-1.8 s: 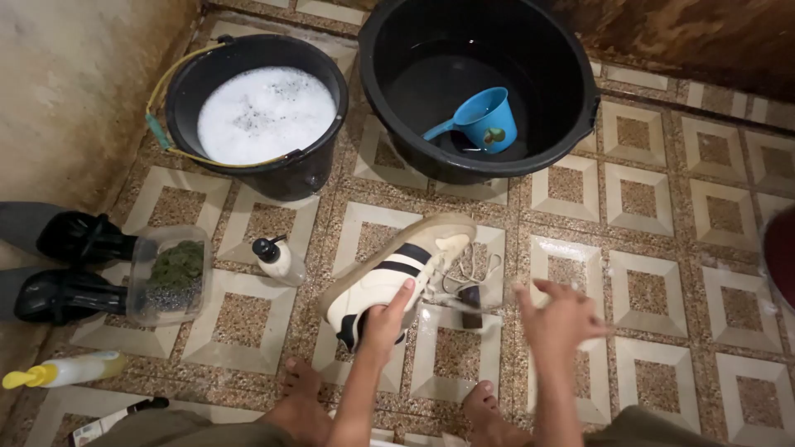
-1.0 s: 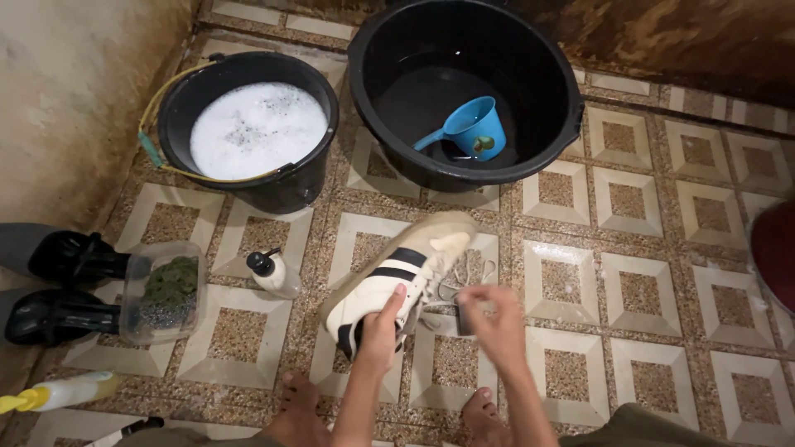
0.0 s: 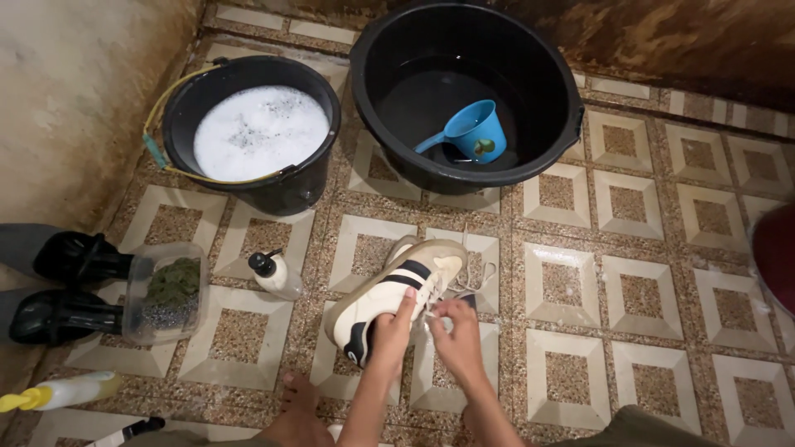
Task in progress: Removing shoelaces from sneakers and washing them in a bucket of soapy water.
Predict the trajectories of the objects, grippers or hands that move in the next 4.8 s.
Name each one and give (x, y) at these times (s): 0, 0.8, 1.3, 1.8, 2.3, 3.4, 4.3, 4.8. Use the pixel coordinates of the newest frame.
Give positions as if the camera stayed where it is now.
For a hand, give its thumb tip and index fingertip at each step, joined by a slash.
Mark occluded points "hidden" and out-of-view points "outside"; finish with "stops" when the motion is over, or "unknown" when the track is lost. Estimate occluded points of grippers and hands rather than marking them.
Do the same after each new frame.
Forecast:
white sneaker with black stripes: (395, 293) (411, 291) (414, 290) (418, 280) (422, 272) (383, 259) (440, 256) (417, 255)
off-white shoelace: (435, 293) (436, 283) (458, 286) (456, 289) (465, 263) (454, 274) (478, 263) (469, 244)
left hand: (410, 291)/(417, 294) (389, 291)/(413, 286) (419, 295)/(434, 298) (405, 280)/(412, 280) (408, 274)/(420, 270) (365, 261)/(385, 253) (422, 265)/(436, 260) (407, 263)/(413, 257)
right hand: (434, 319)/(434, 318) (435, 306)/(444, 300) (446, 304)/(451, 298) (443, 319)/(447, 317) (466, 263)/(472, 261) (565, 277)/(571, 269) (482, 262)/(488, 246) (534, 236)/(538, 239)

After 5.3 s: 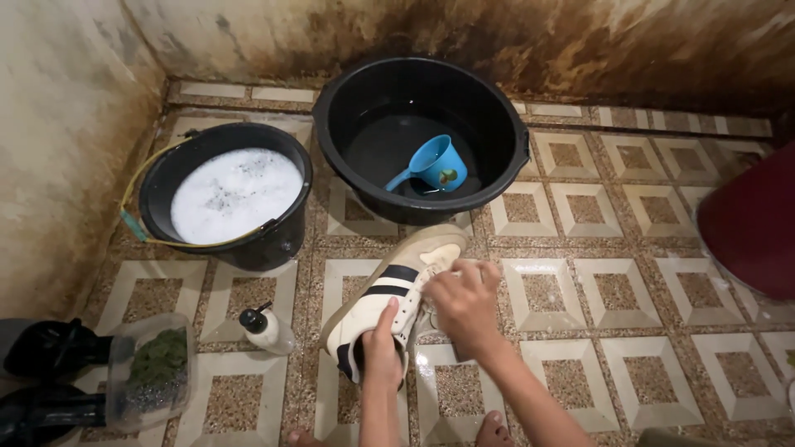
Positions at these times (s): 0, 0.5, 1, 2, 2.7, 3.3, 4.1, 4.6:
white sneaker with black stripes: (393, 292) (394, 296) (392, 303) (406, 287) (402, 289) (413, 284) (417, 291) (411, 299)
off-white shoelace: (429, 283) (437, 288) (466, 305) (446, 279) (439, 279) (453, 278) (454, 281) (465, 296)
left hand: (391, 301)/(396, 290) (397, 303)/(401, 294) (395, 307)/(399, 297) (405, 309)/(413, 299) (402, 309)/(407, 294) (435, 323)/(436, 305) (441, 327)/(439, 313) (443, 323)/(429, 299)
right hand: (429, 286)/(428, 287) (479, 296)/(473, 266) (537, 250)/(540, 250) (443, 297)/(442, 300) (434, 303)/(433, 297) (452, 291)/(453, 294) (460, 298)/(468, 305) (481, 283)/(484, 267)

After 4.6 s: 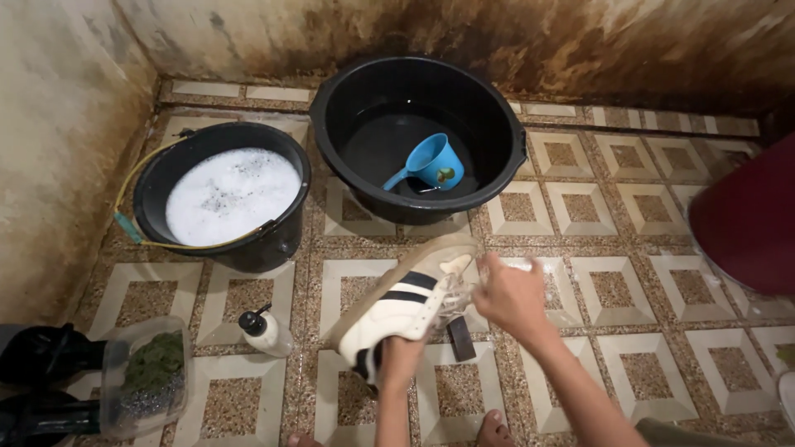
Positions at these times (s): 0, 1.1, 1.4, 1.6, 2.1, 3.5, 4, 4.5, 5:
white sneaker with black stripes: (404, 298) (373, 299) (374, 294) (384, 297) (387, 296) (385, 298) (380, 301) (362, 296) (376, 301)
off-white shoelace: (457, 293) (447, 291) (422, 289) (421, 277) (431, 280) (402, 288) (470, 273) (409, 295) (419, 283)
left hand: (436, 321)/(421, 298) (394, 315)/(381, 299) (389, 315)/(382, 301) (403, 315)/(393, 299) (405, 316)/(396, 300) (407, 315)/(401, 301) (400, 319)/(396, 305) (375, 316)/(369, 303) (387, 323)/(383, 307)
right hand: (473, 280)/(475, 263) (501, 291)/(528, 289) (439, 306)/(436, 292) (419, 286)/(423, 281) (449, 281)/(445, 286) (424, 289)/(425, 275) (547, 252)/(547, 247) (473, 289)/(484, 275) (422, 289)/(420, 295)

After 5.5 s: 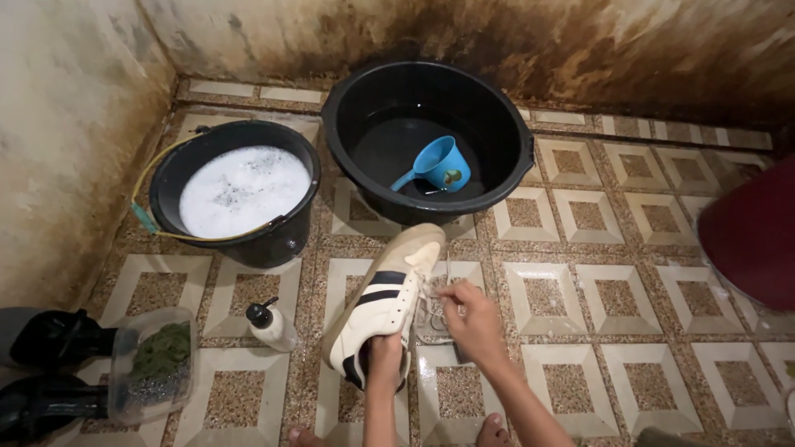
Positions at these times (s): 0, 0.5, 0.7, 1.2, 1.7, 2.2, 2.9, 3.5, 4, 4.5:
white sneaker with black stripes: (383, 298) (400, 296) (399, 295) (396, 297) (387, 301) (384, 298) (363, 291) (385, 286) (349, 329) (335, 354)
off-white shoelace: (427, 288) (443, 276) (441, 296) (443, 297) (450, 285) (476, 294) (428, 294) (426, 287) (529, 189) hidden
left hand: (397, 317)/(400, 304) (420, 327)/(418, 309) (414, 322)/(411, 307) (394, 316)/(389, 308) (397, 321)/(388, 307) (397, 317)/(386, 300) (378, 316)/(377, 299) (391, 321)/(393, 310) (355, 340)/(357, 331) (339, 348)/(341, 341)
right hand: (446, 298)/(438, 292) (441, 293)/(442, 290) (441, 303)/(429, 308) (453, 322)/(445, 318) (487, 275)/(491, 284) (523, 268)/(530, 288) (478, 355)/(458, 323) (450, 282)/(449, 289) (661, 52)/(670, 75) unknown

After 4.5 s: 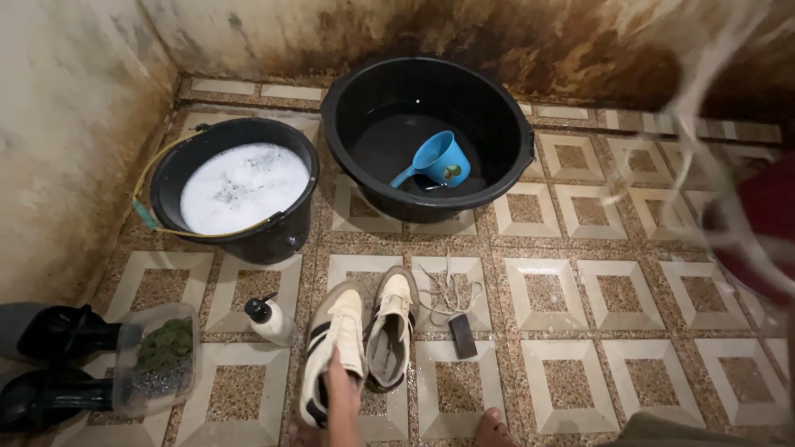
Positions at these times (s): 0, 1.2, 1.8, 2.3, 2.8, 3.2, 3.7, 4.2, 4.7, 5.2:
off-white shoelace: hidden (461, 292) (522, 167) (516, 189) (543, 164) (527, 154) (372, 151) (124, 133) (210, 224) (204, 224)
off-white shoelace: (450, 293) (450, 293) (481, 204) (501, 213) (520, 180) (493, 180) (391, 171) (223, 160) (244, 249) (234, 253)
left hand: (335, 343)/(338, 336) (428, 315)/(424, 289) (491, 159)/(513, 139) (410, 221)/(412, 201) (414, 265)/(399, 223) (529, 171)/(502, 73) (358, 125)/(365, 135) (50, 6)/(105, 42) (196, 195)/(215, 189) (203, 210)/(201, 201)

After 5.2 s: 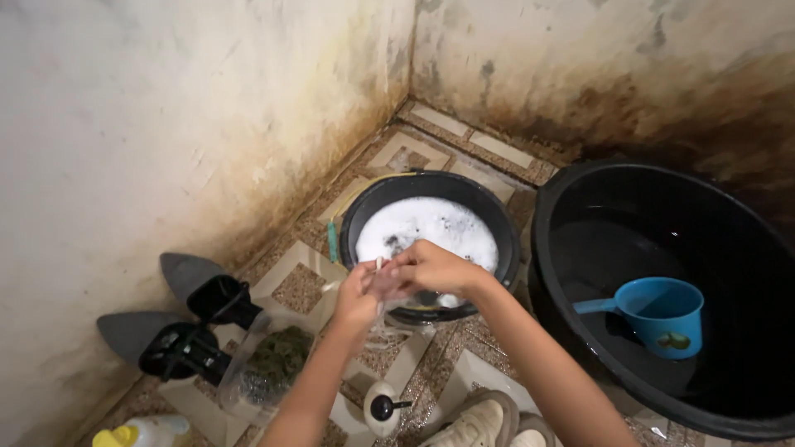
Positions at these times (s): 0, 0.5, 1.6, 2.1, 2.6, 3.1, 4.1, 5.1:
white sneaker with black stripes: (472, 425) (472, 425) (472, 425) (472, 425) (472, 425) (472, 425) (446, 411) outside
off-white shoelace: (380, 292) (391, 278) (422, 320) (425, 312) (419, 314) (591, 307) (558, 446) hidden
off-white shoelace: (380, 300) (391, 284) (418, 326) (425, 316) (419, 317) (586, 314) outside hidden
left hand: (385, 275)/(385, 262) (394, 262)/(402, 249) (328, 348)/(337, 357) (421, 317)/(426, 314) (427, 315)/(431, 307) (604, 351)/(608, 334) outside/(438, 409) outside/(248, 428)
right hand: (395, 266)/(383, 275) (423, 276)/(425, 285) (456, 305)/(452, 322) (438, 277)/(441, 287) (442, 293)/(425, 300) (608, 389)/(599, 342) outside (349, 436)/(351, 410)

